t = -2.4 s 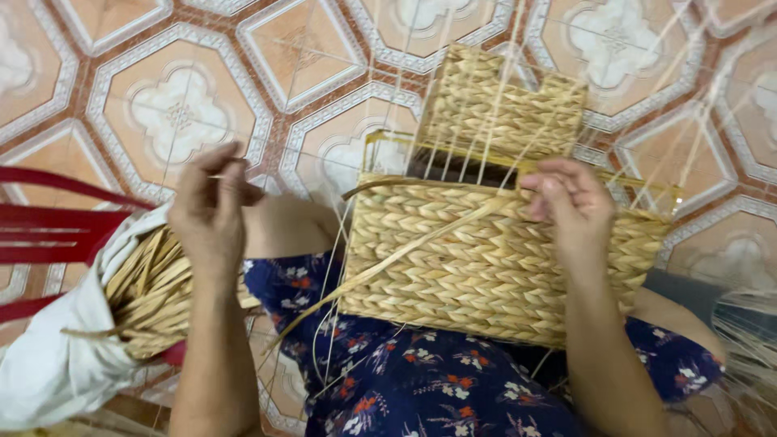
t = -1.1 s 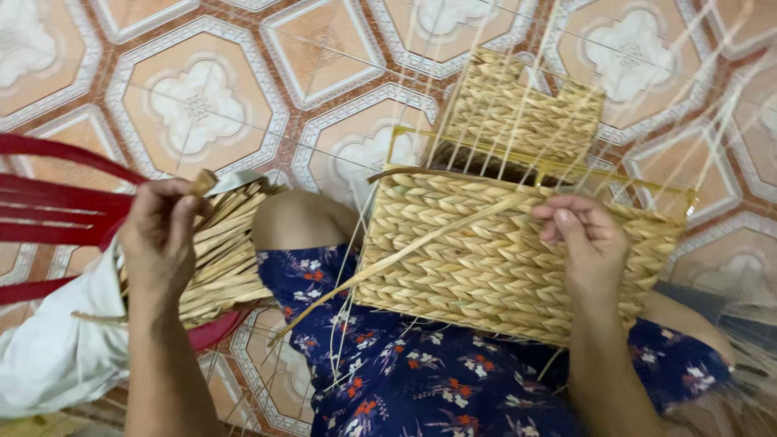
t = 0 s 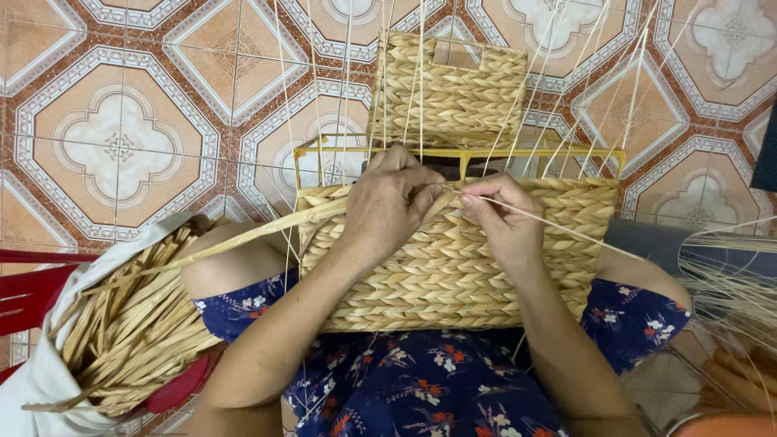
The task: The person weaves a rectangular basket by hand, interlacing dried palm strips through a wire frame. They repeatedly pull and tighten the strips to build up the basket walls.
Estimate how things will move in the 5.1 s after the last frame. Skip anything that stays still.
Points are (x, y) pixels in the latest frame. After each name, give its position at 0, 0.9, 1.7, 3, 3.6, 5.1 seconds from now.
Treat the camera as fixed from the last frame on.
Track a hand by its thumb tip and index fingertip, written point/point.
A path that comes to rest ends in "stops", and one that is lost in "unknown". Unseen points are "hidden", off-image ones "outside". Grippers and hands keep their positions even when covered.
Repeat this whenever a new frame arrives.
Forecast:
dried palm strip: (249, 234) (249, 229) (243, 240) (231, 208) (244, 205) (231, 227)
dried palm strip with dark tip: hidden hidden (339, 210) (223, 181) (279, 141) (379, 182)
left hand: (438, 192)/(435, 183) (420, 225)/(428, 172) (417, 162)/(418, 172) (369, 164)/(354, 154) (388, 134)/(399, 153) (360, 190)/(350, 174)
right hand: (466, 197)/(467, 192) (439, 154)/(446, 156) (436, 166)/(435, 158) (395, 171)/(400, 171) (420, 159)/(411, 154) (389, 191)/(382, 170)

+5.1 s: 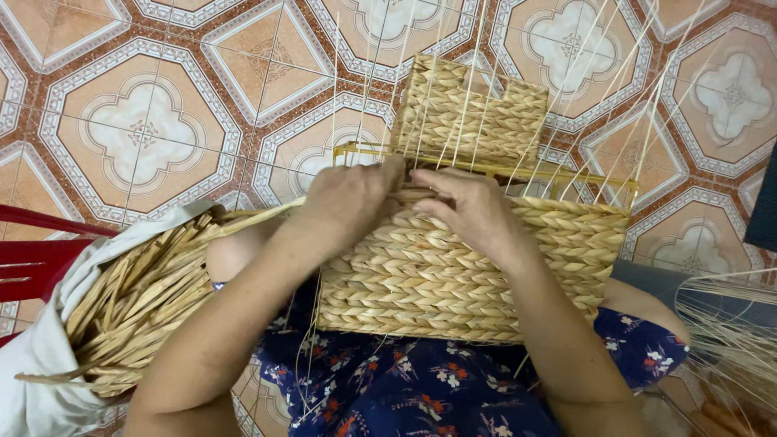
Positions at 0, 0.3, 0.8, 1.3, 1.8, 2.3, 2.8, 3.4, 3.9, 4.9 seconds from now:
dried palm strip: (257, 218) (180, 110) (418, 62) (240, 159) (266, 197) (265, 186) (273, 187) (368, 198) (344, 162) (287, 77)
dried palm strip with dark tip: (410, 192) (370, 167) (260, 224) (259, 234) (228, 244) (245, 128) (354, 115) (219, 168) (279, 187) hidden
left hand: (392, 198)/(384, 182) (343, 163)/(338, 153) (418, 172)/(413, 178) (375, 192)/(372, 163) (374, 202)/(392, 173) (395, 173)/(383, 172) (411, 160)/(401, 165) (358, 183)/(329, 147) (367, 191)/(364, 170) (372, 169)/(384, 172)
right hand: (418, 202)/(414, 181) (413, 180)/(419, 180) (435, 176)/(433, 170) (417, 184)/(415, 174) (430, 162)/(429, 161) (407, 172)/(412, 172) (424, 175)/(423, 172) (403, 185)/(396, 178) (408, 163)/(410, 156) (393, 175)/(390, 172)

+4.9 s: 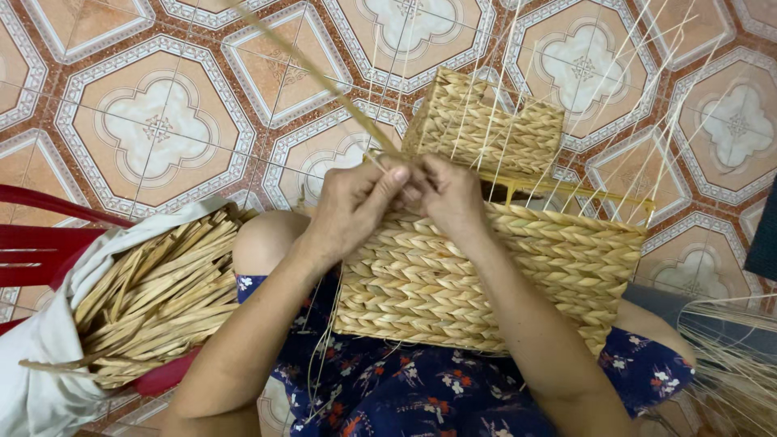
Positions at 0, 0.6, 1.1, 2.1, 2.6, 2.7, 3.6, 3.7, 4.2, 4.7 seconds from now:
dried palm strip: (325, 83) (263, 181) (246, 185) (252, 184) (203, 217) (208, 216) (318, 93) (317, 87) (400, 79) (448, 132)
dried palm strip with dark tip: hidden hidden hidden (336, 119) (358, 184) (357, 182) (153, 261) (327, 263) (330, 248) (337, 249)
left hand: (404, 174)/(414, 178) (377, 217)/(380, 187) (377, 202)/(360, 190) (375, 132)/(379, 149) (346, 180)/(330, 180) (356, 181)/(336, 166) (364, 200)/(352, 196) (363, 199)/(359, 200) (366, 177)/(380, 174) (352, 165)/(355, 161)
right hand: (415, 183)/(412, 179) (409, 176)/(411, 170) (390, 204)/(382, 185) (408, 169)/(405, 167) (388, 172)/(390, 166) (390, 170)/(392, 165) (383, 171)/(387, 164) (384, 173)/(386, 165) (384, 193)/(382, 187) (425, 191)/(413, 186)

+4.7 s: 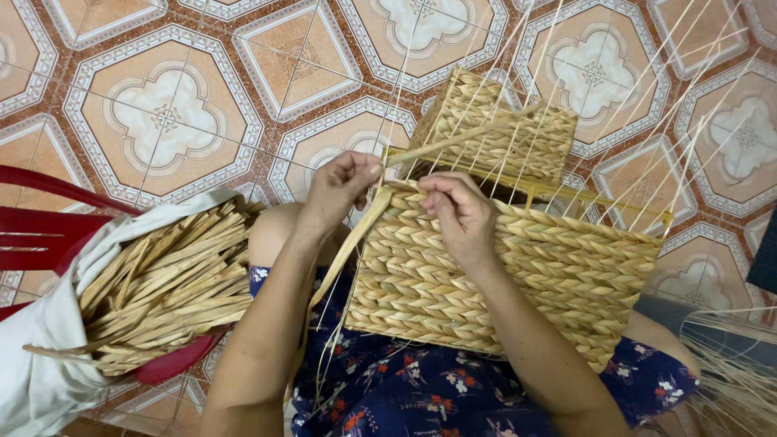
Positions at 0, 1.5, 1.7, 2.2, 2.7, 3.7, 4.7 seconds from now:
dried palm strip: (461, 136) (265, 132) (258, 122) (257, 99) (263, 84) (257, 160) (261, 185)
dried palm strip with dark tip: (346, 249) (308, 216) (310, 193) (308, 166) (304, 132) (319, 185) hidden
left hand: (365, 166)/(368, 162) (356, 227)/(355, 218) (345, 216)/(358, 204) (363, 190)/(366, 194) (367, 188)/(359, 181) (381, 176)/(378, 167) (393, 183)/(386, 178)
right hand: (437, 194)/(426, 189) (362, 181)/(369, 176) (361, 180)/(365, 169) (365, 170)/(367, 165) (365, 169)/(367, 163) (381, 160)/(377, 154) (409, 173)/(408, 169)

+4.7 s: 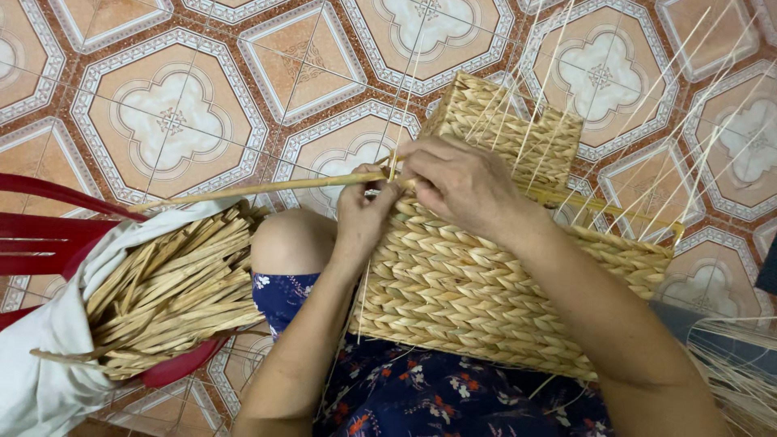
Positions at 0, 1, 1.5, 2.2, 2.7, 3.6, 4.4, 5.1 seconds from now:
dried palm strip: (267, 187) (471, 285) (455, 260) (454, 82) (449, 204) (431, 199) (481, 241) (508, 129)
dried palm strip with dark tip: hidden (429, 189) (429, 238) (430, 305) (460, 301) (559, 118) (483, 207) (441, 199)
left hand: (400, 185)/(392, 180) (405, 198)/(416, 175) (415, 174)/(416, 170) (405, 162)/(406, 171) (423, 176)/(431, 181) (428, 175)/(434, 172) (425, 156)/(425, 149) (439, 182)/(438, 180)
right hand: (416, 175)/(415, 172) (439, 197)/(442, 189) (447, 232)/(443, 220) (424, 177)/(426, 166) (469, 213)/(479, 210) (468, 179)/(455, 179) (494, 236)/(495, 214) (466, 178)/(456, 173)

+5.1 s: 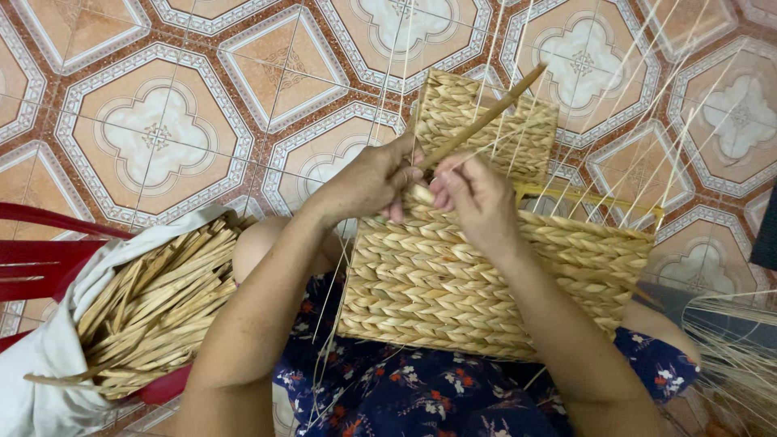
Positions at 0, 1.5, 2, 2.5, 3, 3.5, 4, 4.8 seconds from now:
dried palm strip: (483, 119) (468, 214) (484, 252) (483, 238) (536, 215) (514, 210) (494, 205) (489, 214)
dried palm strip with dark tip: (421, 194) (560, 139) (567, 181) (480, 204) (492, 219) (505, 236) (519, 253) (582, 146)
left hand: (418, 176)/(417, 175) (449, 178)/(434, 176) (447, 178)/(445, 176) (450, 176)/(455, 184) (469, 198)/(467, 194) (463, 180)/(465, 175) (475, 181)/(475, 187) (474, 193)/(465, 189)
right hand: (445, 171)/(436, 167) (479, 195)/(474, 190) (500, 189)/(487, 185) (506, 218)/(510, 216) (510, 217)/(498, 202) (483, 192)/(480, 189) (512, 214)/(524, 214) (500, 196)/(499, 193)

